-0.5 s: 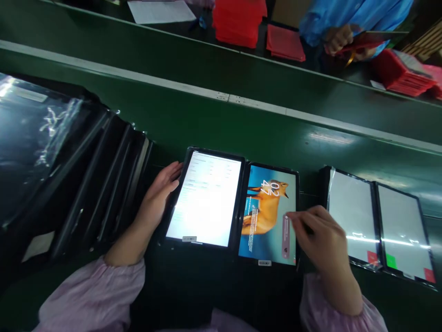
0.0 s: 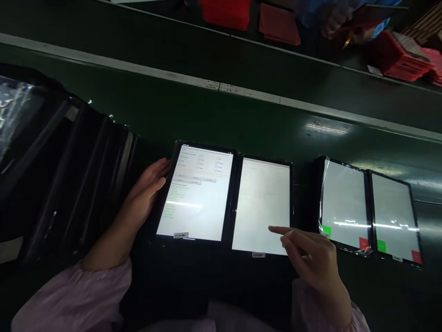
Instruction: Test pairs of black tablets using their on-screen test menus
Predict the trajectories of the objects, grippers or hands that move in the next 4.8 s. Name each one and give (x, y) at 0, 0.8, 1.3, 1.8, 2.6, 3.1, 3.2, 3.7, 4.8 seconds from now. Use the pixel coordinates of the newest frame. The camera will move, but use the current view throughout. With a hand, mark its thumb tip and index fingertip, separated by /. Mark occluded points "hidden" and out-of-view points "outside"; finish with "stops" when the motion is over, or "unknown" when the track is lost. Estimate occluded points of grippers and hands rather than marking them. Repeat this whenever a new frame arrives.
left hand: (170, 173)/(167, 159) (186, 218)/(165, 172) (174, 220)/(158, 175) (175, 222)/(167, 178) (170, 219)/(166, 176) (179, 232)/(168, 176) (185, 229)/(170, 174) (170, 216)/(157, 173) (167, 206)/(153, 174)
right hand: (283, 230)/(281, 252) (276, 244)/(276, 262) (270, 255)/(280, 287) (269, 251)/(269, 274) (251, 259)/(245, 271) (252, 260)/(248, 274) (251, 260)/(249, 273) (252, 255)/(249, 268) (290, 201)/(280, 195)

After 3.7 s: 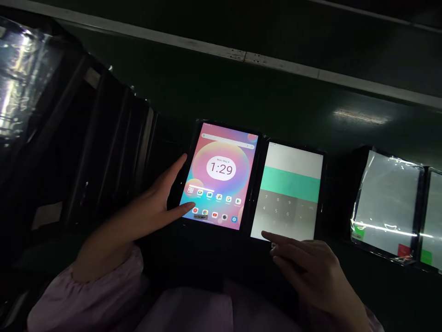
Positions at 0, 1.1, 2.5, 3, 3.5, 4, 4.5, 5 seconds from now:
left hand: (190, 198)/(178, 154) (188, 188)/(173, 155) (187, 161)/(189, 153) (187, 158)/(187, 149) (201, 157)/(204, 145) (203, 161)/(206, 148) (211, 171)/(207, 147) (210, 172)/(206, 147)
right hand: (276, 248)/(270, 260) (325, 196)/(309, 189) (333, 201)/(311, 204) (327, 202)/(306, 209) (277, 186)/(262, 180) (262, 176)/(251, 173) (229, 189)/(222, 191) (253, 178)/(244, 172)

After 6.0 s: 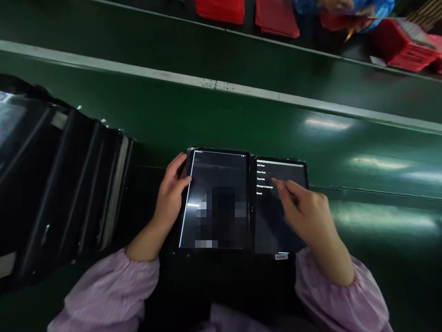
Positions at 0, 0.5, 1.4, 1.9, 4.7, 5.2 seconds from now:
black tablet: (215, 199) (215, 199) (215, 199) (216, 200) (362, 211) (385, 239)
black tablet: (10, 125) (10, 125) (10, 125) (10, 125) (10, 125) outside
left hand: (191, 173)/(189, 153) (198, 166)/(191, 148) (191, 165)/(192, 148) (201, 171)/(191, 147) (330, 189)/(317, 175) unknown
right hand: (280, 180)/(275, 197) (291, 183)/(288, 204) (265, 195)/(258, 205) (287, 181)/(281, 199) unknown

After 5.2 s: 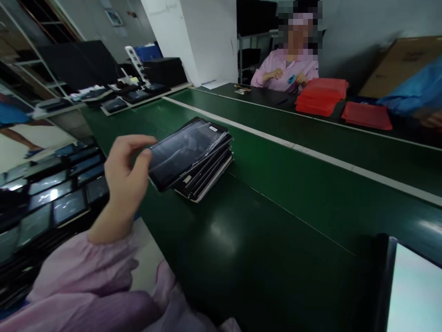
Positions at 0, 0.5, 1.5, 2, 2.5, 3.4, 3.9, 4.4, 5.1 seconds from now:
black tablet: hidden hidden (230, 212) (238, 223) (231, 220) (225, 217) (237, 214) stops
black tablet: (185, 151) (191, 157) (287, 257) (307, 294) (300, 282) (300, 282) (343, 302) (282, 331) (295, 277)
left hand: (156, 145)/(157, 147) (155, 146)/(151, 154) (217, 206)/(214, 202) (236, 210)/(237, 199) (270, 218)/(279, 197) (267, 195)/(269, 187) (292, 216)/(296, 192) (257, 282)/(256, 266) (265, 217)/(263, 214)

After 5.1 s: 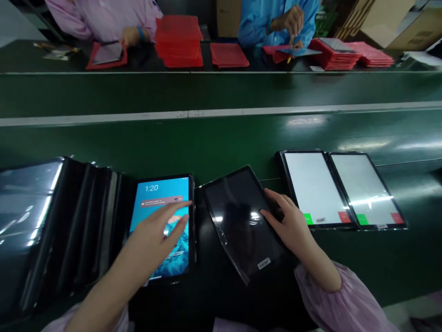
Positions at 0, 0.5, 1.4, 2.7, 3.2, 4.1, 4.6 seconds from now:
black tablet: (161, 229) (156, 233) (174, 225) (180, 209) stops
black tablet: (245, 224) (245, 227) (247, 227) (244, 214) stops
left hand: (189, 212)/(192, 204) (139, 215)/(126, 208) (142, 229)/(139, 213) (164, 210)/(152, 190) (149, 191)/(147, 185) (165, 242)/(143, 210) (164, 223)/(145, 203)
right hand: (263, 207)/(262, 187) (252, 194)/(255, 167) (269, 219)/(273, 197) (245, 217)/(241, 222) (241, 225)/(238, 239) (257, 266)/(263, 286) (260, 255)/(256, 270)

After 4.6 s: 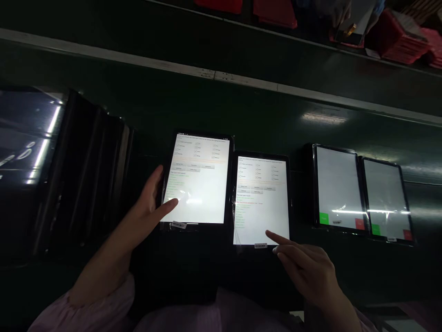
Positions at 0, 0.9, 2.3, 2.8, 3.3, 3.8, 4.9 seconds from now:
left hand: (181, 192)/(158, 167) (171, 209)/(161, 171) (172, 210)/(163, 171) (174, 207)/(162, 171) (167, 193)/(156, 169) (171, 190)/(162, 168) (170, 183)/(163, 170)
right hand: (280, 245)/(272, 257) (254, 260)/(257, 277) (254, 251)/(251, 266) (295, 210)/(282, 218) (295, 210)/(283, 216) (290, 203)/(275, 203) (257, 214)/(242, 213)

